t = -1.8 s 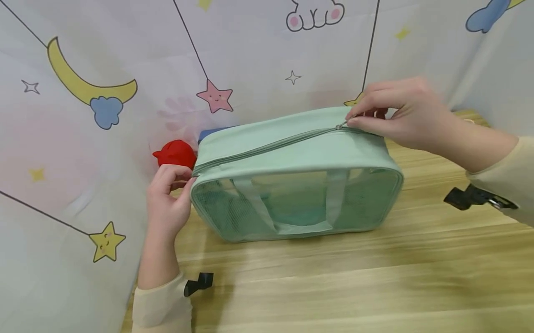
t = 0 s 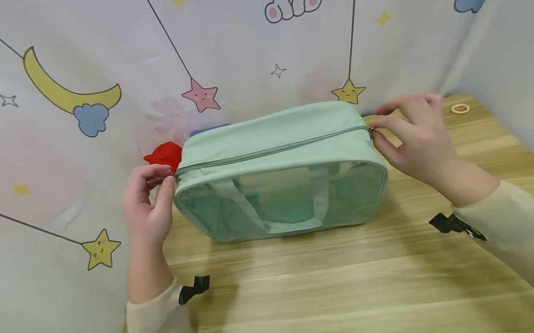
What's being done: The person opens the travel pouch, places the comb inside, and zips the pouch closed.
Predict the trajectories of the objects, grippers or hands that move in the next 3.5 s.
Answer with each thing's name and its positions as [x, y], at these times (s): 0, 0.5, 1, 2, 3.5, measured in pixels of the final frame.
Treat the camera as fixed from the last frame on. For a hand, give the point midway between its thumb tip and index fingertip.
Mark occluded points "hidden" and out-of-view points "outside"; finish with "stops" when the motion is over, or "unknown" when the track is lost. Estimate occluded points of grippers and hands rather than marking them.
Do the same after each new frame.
left hand: [170, 173] [271, 164] [275, 164] [224, 175] [338, 139]
right hand: [368, 128] [362, 130] [363, 129] [364, 140] [354, 133]

